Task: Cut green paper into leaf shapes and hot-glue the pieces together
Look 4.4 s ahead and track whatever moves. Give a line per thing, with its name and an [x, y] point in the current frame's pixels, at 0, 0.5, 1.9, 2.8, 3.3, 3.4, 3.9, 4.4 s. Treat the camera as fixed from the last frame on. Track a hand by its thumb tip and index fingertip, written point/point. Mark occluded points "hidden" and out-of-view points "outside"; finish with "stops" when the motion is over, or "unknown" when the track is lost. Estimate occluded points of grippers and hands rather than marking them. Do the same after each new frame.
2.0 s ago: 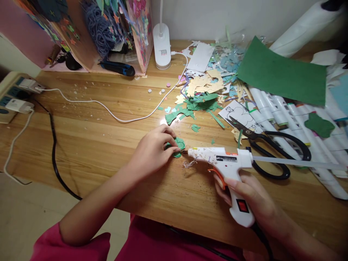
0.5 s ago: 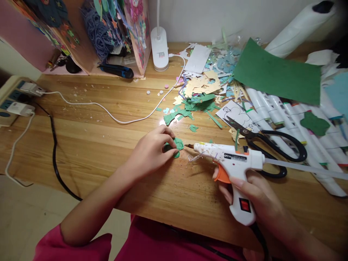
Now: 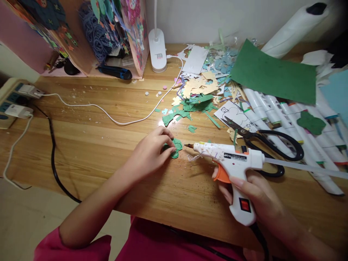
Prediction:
white hot glue gun: [235, 165] [235, 165] [234, 165] [238, 162] [242, 159] [242, 159] [240, 163] [241, 163]
layered green paper leaf cutout: [175, 148] [175, 147] [174, 148] [173, 148] [169, 142] [168, 142] [173, 151] [170, 148]
left hand: [174, 149]/[175, 151] [178, 156]/[177, 151] [174, 150]/[176, 152] [176, 145]/[175, 142] [176, 137]/[170, 129] [174, 133]/[168, 126] [181, 141]/[183, 141] [175, 155]/[184, 143]
right hand: [225, 172]/[229, 196] [225, 174]/[227, 197] [224, 172]/[221, 188] [229, 170]/[222, 178] [233, 168]/[223, 176] [233, 168]/[223, 177] [231, 171]/[221, 180] [232, 172]/[227, 185]

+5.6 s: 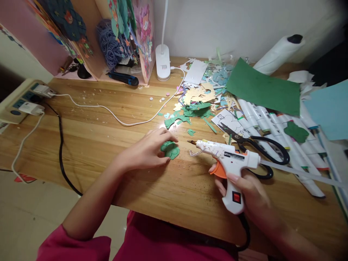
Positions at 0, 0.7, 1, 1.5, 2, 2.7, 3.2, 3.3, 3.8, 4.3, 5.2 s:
white hot glue gun: [233, 162] [234, 162] [234, 162] [234, 159] [193, 163] [83, 126] stops
layered green paper leaf cutout: [171, 149] [173, 150] [172, 151] [170, 151] [170, 151] [167, 154] [169, 154] [168, 154] [185, 149] [199, 143] [197, 145]
left hand: [167, 157]/[180, 146] [173, 143]/[170, 142] [173, 144]/[169, 144] [170, 137]/[162, 140] [178, 194]/[179, 190] [75, 143]/[74, 145] [162, 158]/[161, 152] [170, 157]/[166, 146] [181, 148]/[183, 137] [215, 148]/[204, 153] [209, 149]/[203, 152]
right hand: [223, 169]/[215, 175] [226, 169]/[220, 178] [226, 169]/[217, 173] [227, 168]/[216, 176] [200, 196]/[188, 180] [177, 165]/[168, 151] [181, 152]/[178, 143] [179, 153]/[177, 143] [193, 148]/[193, 147] [213, 148]/[208, 146] [211, 153]/[207, 154]

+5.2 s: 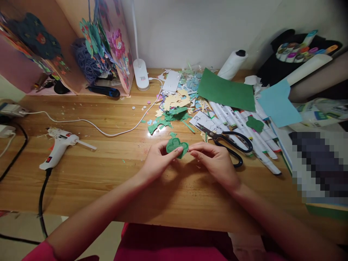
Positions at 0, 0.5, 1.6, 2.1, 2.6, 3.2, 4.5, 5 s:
layered green paper leaf cutout: [177, 147] [178, 150] stops
left hand: [186, 149]/[183, 152] [188, 154]/[182, 159] [186, 155]/[181, 159] [185, 155]/[182, 162] [183, 155]/[181, 162] [186, 154]/[182, 161] [186, 151]/[177, 159] [186, 153]/[183, 159]
right hand: [189, 152]/[187, 154] [186, 155]/[187, 161] [190, 149]/[188, 149] [188, 153]/[186, 157] [187, 154]/[186, 157] [191, 154]/[188, 154] [195, 143]/[196, 144] [186, 153]/[188, 158]

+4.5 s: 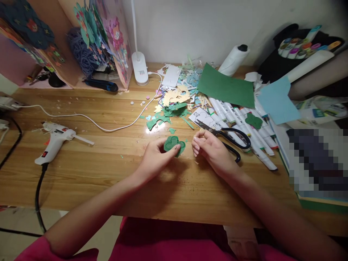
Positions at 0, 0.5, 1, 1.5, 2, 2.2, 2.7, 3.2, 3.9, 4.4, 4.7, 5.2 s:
layered green paper leaf cutout: [174, 146] [176, 147] [176, 147] [168, 139] [177, 149] [176, 148] [177, 148] [176, 147] [176, 152] [160, 134] [159, 133] [163, 137]
left hand: [185, 147]/[176, 154] [185, 149]/[181, 154] [189, 148]/[181, 154] [180, 140]/[177, 144] [186, 149]/[186, 149] [185, 148]/[184, 150] [187, 148]/[185, 151] [186, 147]/[182, 154] [187, 153]/[185, 164] [168, 131]/[173, 137] [168, 130]/[170, 139] [173, 135]/[173, 142]
right hand: [193, 138]/[195, 140] [185, 148]/[187, 154] [187, 148]/[187, 155] [187, 148]/[187, 150] [182, 154]/[182, 150] [181, 156]/[181, 154] [179, 161]/[180, 157] [174, 165]/[174, 162] [173, 170]/[168, 169] [196, 137]/[190, 137] [201, 134]/[198, 132] [198, 132]/[193, 135]

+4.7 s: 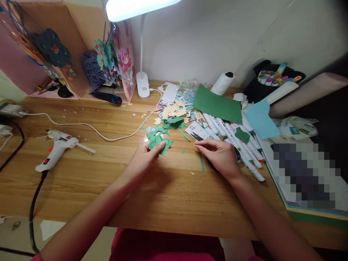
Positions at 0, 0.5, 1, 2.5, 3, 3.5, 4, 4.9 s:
layered green paper leaf cutout: [159, 144] [163, 148] [164, 150] [173, 157] [172, 157] [172, 156] [172, 157] [168, 154]
left hand: [168, 142]/[169, 150] [172, 146]/[171, 153] [174, 148]/[173, 156] [183, 158]/[174, 166] [183, 158]/[175, 164] [183, 158]/[178, 164] [184, 160]/[180, 164] [178, 154]/[177, 158]
right hand: [196, 146]/[194, 144] [194, 144]/[189, 147] [189, 152]/[190, 157] [180, 162]/[182, 167] [180, 160]/[181, 165] [181, 161]/[182, 165] [182, 161]/[183, 167] [182, 162]/[181, 164]

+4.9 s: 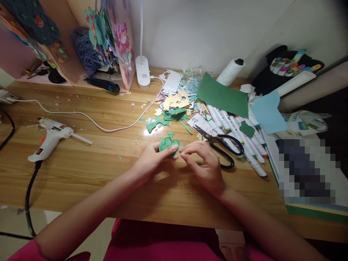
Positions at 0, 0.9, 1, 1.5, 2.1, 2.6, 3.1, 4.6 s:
layered green paper leaf cutout: [169, 146] [172, 149] [174, 150] [176, 150] [177, 153] [173, 150] [171, 149] [166, 145]
black scissors: [217, 143] [217, 143] [217, 143] [217, 143] [217, 143] [217, 143] [216, 144] [191, 176]
left hand: [180, 147]/[178, 151] [183, 150]/[178, 156] [184, 152]/[180, 157] [186, 160]/[181, 161] [186, 162]/[183, 165] [185, 154]/[177, 160] [180, 145]/[176, 151] [173, 142]/[169, 141]
right hand: [183, 155]/[182, 157] [198, 136]/[197, 147] [193, 140]/[191, 142] [187, 150]/[187, 154] [187, 152]/[189, 157] [203, 142]/[199, 142] [216, 149]/[217, 142] [210, 181]/[181, 184]

